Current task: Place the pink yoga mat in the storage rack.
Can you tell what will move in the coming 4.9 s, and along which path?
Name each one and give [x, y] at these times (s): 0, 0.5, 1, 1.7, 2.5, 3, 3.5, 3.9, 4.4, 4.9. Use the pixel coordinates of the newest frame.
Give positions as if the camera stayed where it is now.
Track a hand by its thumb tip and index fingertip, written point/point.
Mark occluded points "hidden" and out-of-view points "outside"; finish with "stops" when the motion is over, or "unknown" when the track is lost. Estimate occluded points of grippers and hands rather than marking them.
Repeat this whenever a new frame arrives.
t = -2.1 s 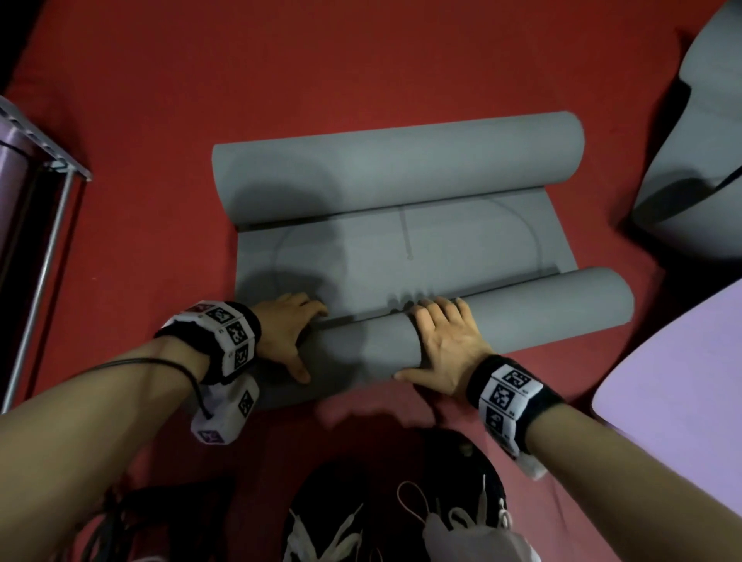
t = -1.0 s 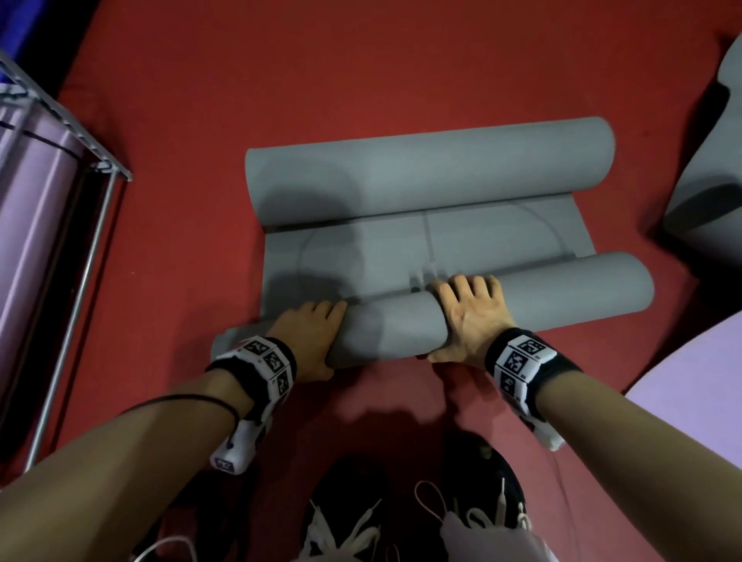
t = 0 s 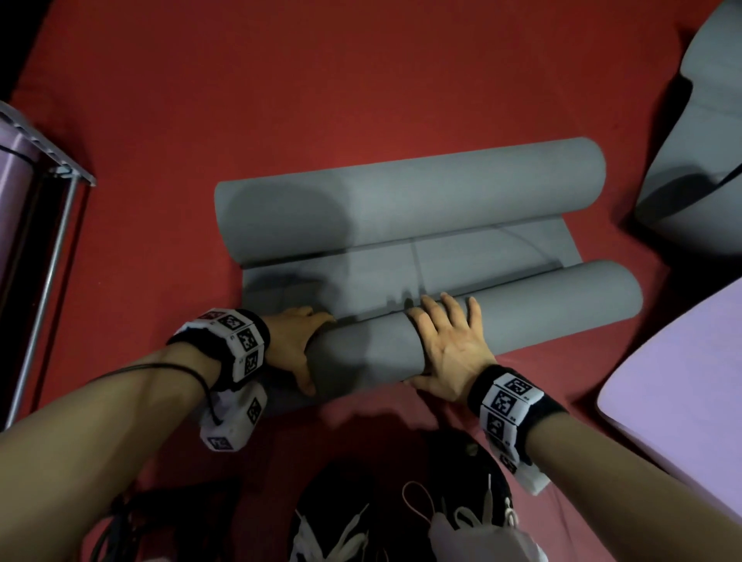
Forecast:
gray yoga mat: [420, 273] [422, 266] [420, 266] [429, 305] [431, 283] [423, 263] [417, 253] [414, 250] [421, 284] [428, 295]
left hand: [314, 392]/[334, 320] [316, 374]/[330, 300] [326, 389]/[338, 303] [316, 404]/[336, 344] [315, 394]/[325, 304] [308, 362]/[322, 277] [302, 319]/[302, 271] [305, 316]/[295, 272] [294, 401]/[304, 311] [286, 399]/[310, 319]
right hand: [407, 390]/[415, 313] [395, 350]/[399, 281] [399, 361]/[404, 290] [400, 401]/[425, 326] [388, 342]/[417, 298] [400, 347]/[409, 270] [395, 310]/[426, 252] [425, 319]/[424, 248] [446, 363]/[448, 297] [414, 364]/[431, 290]

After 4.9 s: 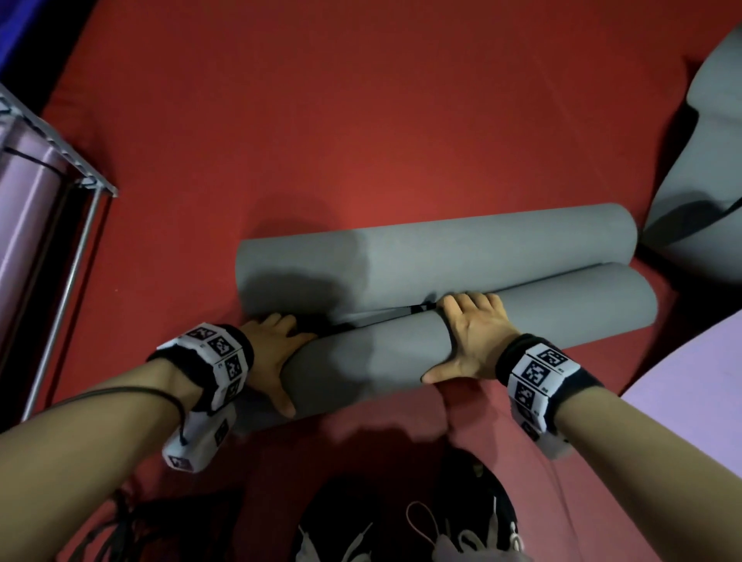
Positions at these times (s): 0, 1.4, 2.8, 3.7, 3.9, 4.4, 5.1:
gray yoga mat: [436, 313] [420, 280] [429, 320] [421, 297] [417, 291] [419, 295] [425, 335]
left hand: [293, 412]/[319, 332] [353, 384]/[364, 294] [343, 407]/[362, 323] [384, 380]/[379, 308] [377, 392]/[371, 299] [378, 386]/[375, 307] [398, 371]/[374, 324]
right hand: [421, 381]/[439, 308] [411, 314]/[428, 281] [406, 389]/[441, 332] [402, 344]/[431, 306] [398, 322]/[421, 295] [447, 390]/[434, 313] [449, 423]/[437, 344]

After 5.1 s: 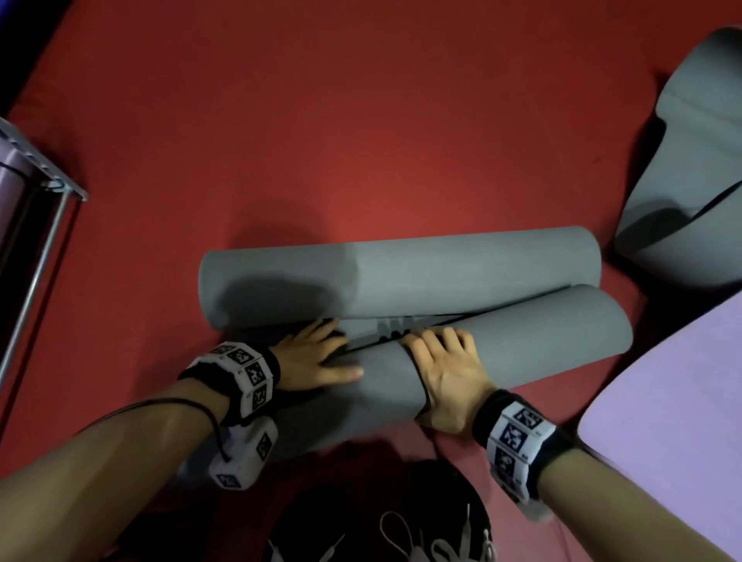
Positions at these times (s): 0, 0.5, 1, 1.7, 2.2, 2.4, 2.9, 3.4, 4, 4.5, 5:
gray yoga mat: [400, 342] [395, 323] [394, 304] [381, 293] [394, 336] [393, 339] [389, 342] [390, 317] [386, 299] [388, 343] [382, 353]
left hand: [370, 379]/[350, 331] [359, 288]/[339, 246] [351, 281]/[331, 239] [347, 382]/[345, 292] [328, 433]/[353, 331] [321, 428]/[356, 334] [349, 341]/[350, 294] [343, 277]/[332, 224] [345, 378]/[349, 288] [332, 433]/[361, 335] [344, 415]/[352, 336]
right hand: [422, 431]/[412, 350] [412, 402]/[394, 323] [402, 353]/[406, 304] [389, 308]/[413, 281] [417, 390]/[414, 318] [401, 394]/[400, 313] [383, 418]/[398, 332] [379, 378]/[398, 312] [365, 316]/[393, 291] [390, 398]/[396, 329] [377, 420]/[389, 346]

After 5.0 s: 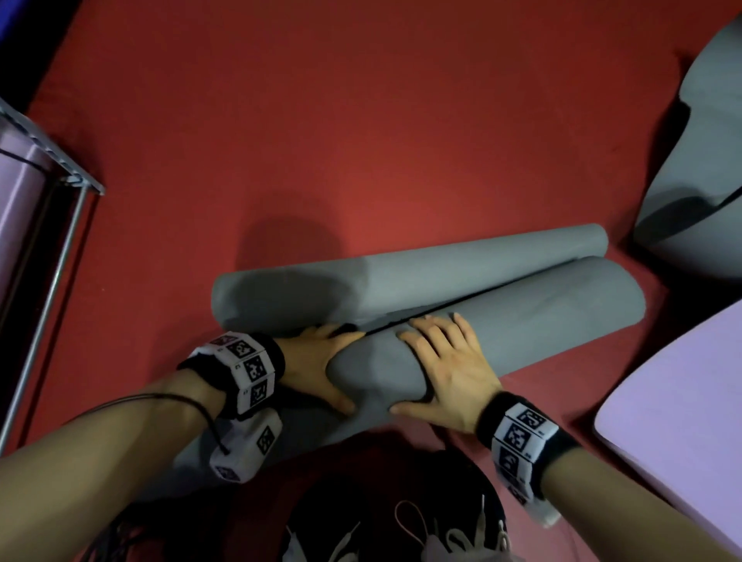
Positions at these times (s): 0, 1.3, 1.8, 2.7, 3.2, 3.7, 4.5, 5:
gray yoga mat: [397, 345] [394, 311] [393, 355] [385, 319] [372, 311] [388, 357] [378, 326] [379, 322]
left hand: [359, 406]/[366, 328] [344, 378]/[354, 285] [343, 428]/[357, 329] [359, 342]/[359, 288] [349, 368]/[344, 276] [347, 409]/[357, 319] [337, 379]/[329, 289] [333, 368]/[325, 293]
right hand: [392, 411]/[403, 338] [406, 364]/[402, 274] [424, 402]/[408, 316] [387, 340]/[385, 272] [401, 349]/[375, 266] [411, 397]/[400, 312] [388, 331]/[377, 265] [356, 338]/[326, 272]

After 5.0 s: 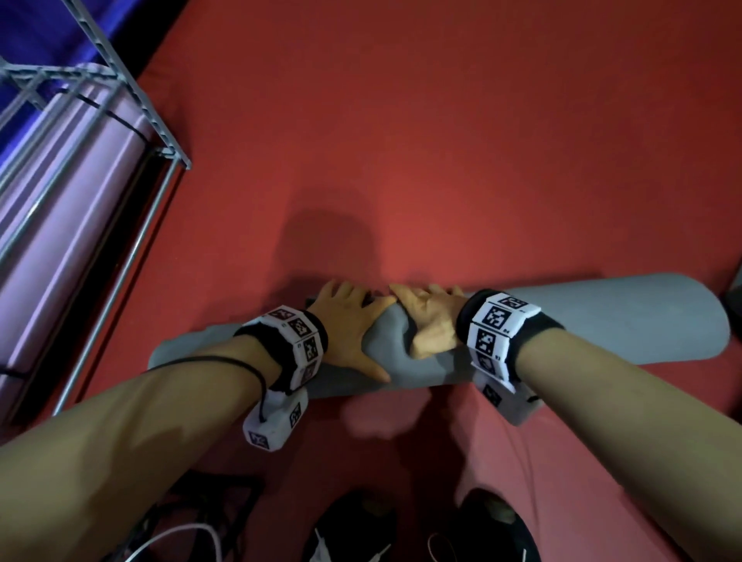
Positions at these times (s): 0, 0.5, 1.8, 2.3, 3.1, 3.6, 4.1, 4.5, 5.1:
left hand: [388, 381]/[387, 302] [389, 402]/[373, 325] unknown
right hand: [416, 354]/[393, 281] [391, 398]/[393, 321] unknown

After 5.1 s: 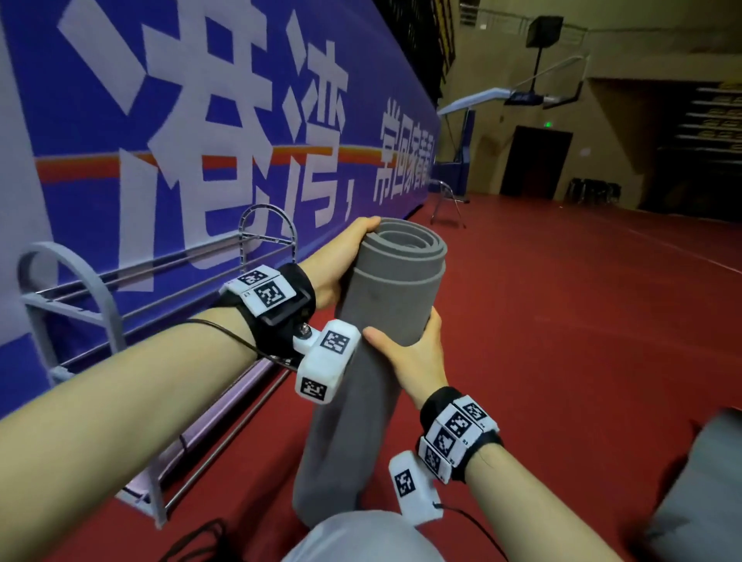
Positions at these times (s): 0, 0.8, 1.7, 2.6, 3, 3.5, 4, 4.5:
gray yoga mat: [369, 365] [388, 390] [382, 389] [382, 385] [372, 387] [374, 385] [370, 377] [365, 393]
left hand: [382, 216]/[407, 245] [387, 278]/[394, 275] [370, 293]/[379, 304] [373, 284]/[369, 301] [352, 294]/[348, 304] [350, 285]/[336, 297] [378, 265]/[376, 290] [424, 314]/[402, 272]
right hand: [361, 331]/[417, 298] [396, 335]/[434, 315] [374, 336]/[402, 313] [416, 301]/[422, 302] [401, 305]/[400, 304] [410, 305]/[403, 302] [387, 310]/[408, 301] [358, 354]/[409, 314]

